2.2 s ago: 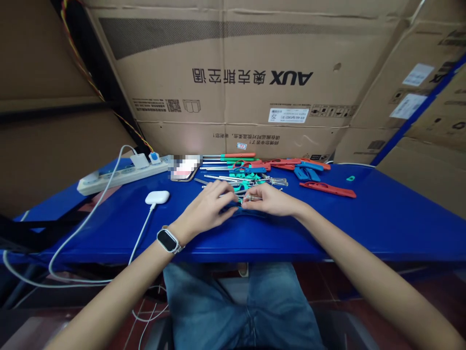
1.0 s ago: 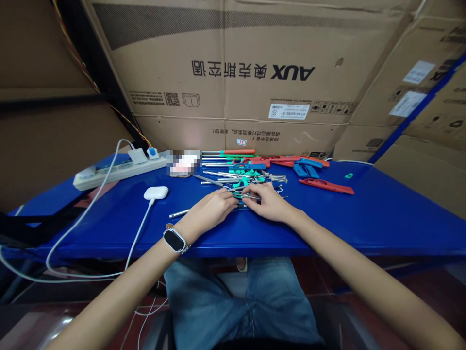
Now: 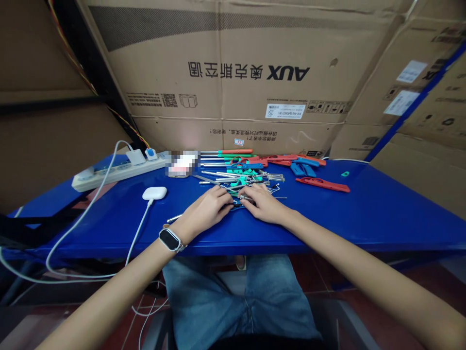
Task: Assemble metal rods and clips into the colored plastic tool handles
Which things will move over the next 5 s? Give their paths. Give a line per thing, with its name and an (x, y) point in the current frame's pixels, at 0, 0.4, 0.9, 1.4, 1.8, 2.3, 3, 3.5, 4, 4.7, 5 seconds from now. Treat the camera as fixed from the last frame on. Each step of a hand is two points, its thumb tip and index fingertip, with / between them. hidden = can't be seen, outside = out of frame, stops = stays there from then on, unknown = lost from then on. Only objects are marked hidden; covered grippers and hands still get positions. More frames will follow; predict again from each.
blue plastic handle shell with wiring: (242, 204) (241, 203) (245, 204) (246, 205) (252, 206) (252, 207) (250, 204) stops
silver metal tube: (188, 214) (190, 213) (197, 207) (196, 206) (200, 205) (203, 201) (201, 200) (197, 206) stops
left hand: (234, 206)/(234, 208) (239, 209)/(230, 213) (236, 209)/(232, 213) (237, 210)/(232, 214) (246, 203)/(245, 201) (243, 207)/(247, 205) (243, 205)/(244, 200) (243, 206)/(244, 200) (244, 207)/(244, 202) (243, 207)/(245, 204) (243, 206)/(242, 207)
right hand: (241, 201)/(238, 200) (241, 201)/(237, 199) (247, 198)/(242, 197) (253, 202)/(251, 204) (254, 203)/(252, 206) (256, 205)/(250, 205) (254, 202)/(250, 204) (256, 200)/(250, 200) (257, 204)/(254, 209) (257, 204)/(254, 206) (250, 200)/(253, 204)

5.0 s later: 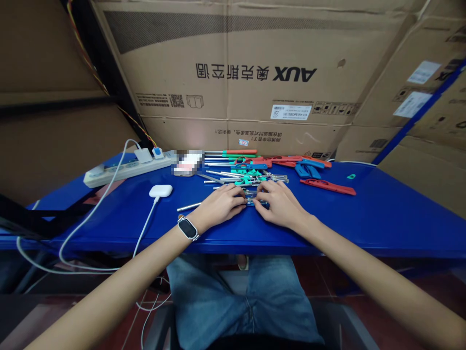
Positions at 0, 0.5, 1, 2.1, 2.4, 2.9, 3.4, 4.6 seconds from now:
silver metal tube: (201, 204) (208, 201) (209, 197) (211, 192) (212, 190) (210, 196) stops
left hand: (246, 206)/(245, 206) (224, 201)/(227, 194) (222, 196)/(228, 198) (225, 193)/(231, 195) (226, 193)/(232, 197) (228, 198)/(234, 202) (227, 197)/(234, 201) (223, 196)/(229, 197)
right hand: (254, 199)/(256, 204) (245, 194)/(242, 192) (247, 194)/(242, 193) (248, 195)/(242, 199) stops

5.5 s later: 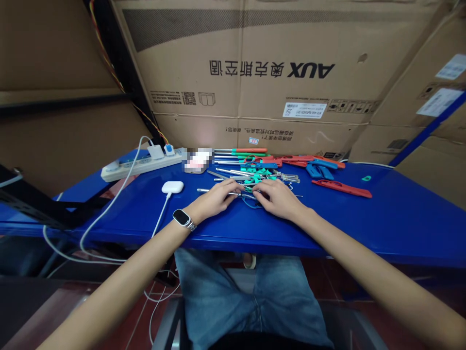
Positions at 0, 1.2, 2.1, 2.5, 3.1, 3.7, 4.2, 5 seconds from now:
blue plastic handle shell with wiring: (257, 202) (252, 208) (253, 208) (253, 208) (253, 209) (271, 215) stops
left hand: (238, 194)/(246, 192) (240, 197)/(241, 196) (241, 198)/(245, 200) (238, 200)/(241, 198) (238, 199)/(240, 201) (239, 200)/(242, 200) (240, 200)/(242, 201) (239, 200)/(246, 202)
right hand: (254, 193)/(251, 194) (243, 198)/(244, 200) (244, 198)/(244, 199) (243, 198)/(243, 198) (244, 199)/(245, 203) (244, 199)/(245, 201) (242, 199)/(245, 201) (245, 202)/(243, 200)

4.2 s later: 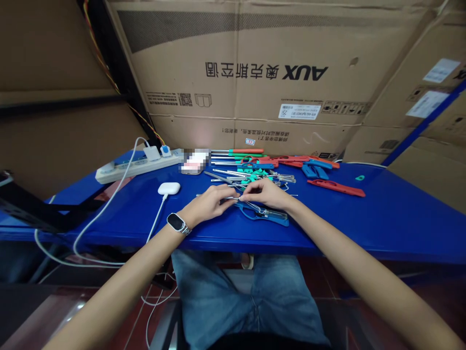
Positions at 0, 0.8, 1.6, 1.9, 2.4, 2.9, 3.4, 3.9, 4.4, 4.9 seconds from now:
blue plastic handle shell with wiring: (267, 214) (267, 214) (255, 206) (254, 205) (253, 205) (259, 207) (260, 207) (261, 208) (270, 208) (270, 208)
silver metal tube: (219, 197) (219, 199) (221, 200) (222, 201) (222, 203) (222, 201) (222, 201) (224, 204) (231, 199) (231, 199)
left hand: (237, 201)/(239, 201) (236, 201)/(243, 203) (237, 202)/(242, 207) (237, 203)/(243, 207) (240, 206)/(243, 208) (241, 204)/(242, 208) (240, 204)/(241, 208) (241, 204)/(241, 206) (243, 181)/(245, 183) (245, 177)/(245, 181)
right hand: (239, 200)/(242, 201) (242, 202)/(241, 201) (245, 206)/(240, 204) (245, 205)/(241, 204) (246, 204)/(241, 201) (258, 206)/(252, 203) (262, 202)/(258, 206) (263, 202)/(260, 205) (265, 183)/(261, 186) (252, 179)/(250, 175)

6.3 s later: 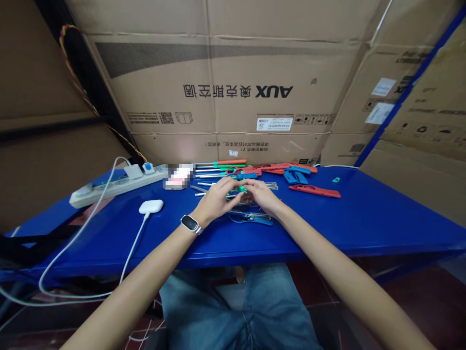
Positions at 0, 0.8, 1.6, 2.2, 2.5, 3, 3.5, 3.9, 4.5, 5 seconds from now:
blue plastic handle shell with wiring: (254, 218) (254, 218) (254, 218) (248, 217) (249, 219) (249, 217) (247, 218) (243, 214) stops
small green plastic clip: (242, 189) (252, 196) (245, 202) (238, 215) (242, 216) (243, 215) (243, 215) (244, 212) stops
left hand: (242, 194)/(246, 188) (243, 204)/(250, 196) (242, 201)/(246, 201) (235, 212)/(238, 213) (237, 213)/(241, 214) (238, 212)/(241, 214) (239, 213)/(241, 215) (238, 220)/(238, 219) stops
right hand: (239, 186)/(236, 188) (245, 192)/(245, 191) (244, 194)/(243, 193) (250, 214)/(246, 208) (250, 214)/(247, 211) (250, 213)/(253, 213) (241, 215)/(245, 213) (245, 213)/(244, 211) (246, 212)/(243, 211) (244, 213)/(245, 215)

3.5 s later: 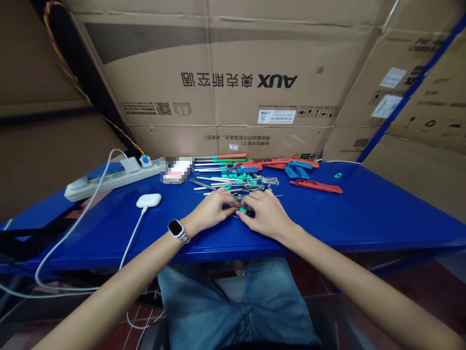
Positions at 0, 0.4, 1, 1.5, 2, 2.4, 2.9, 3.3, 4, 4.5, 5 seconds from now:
left hand: (238, 208)/(240, 210) (237, 215)/(238, 215) (237, 213)/(237, 215) (235, 213)/(238, 212) (235, 208)/(238, 208) (234, 207)/(236, 208) (233, 212)/(239, 211) (230, 214)/(230, 210) stops

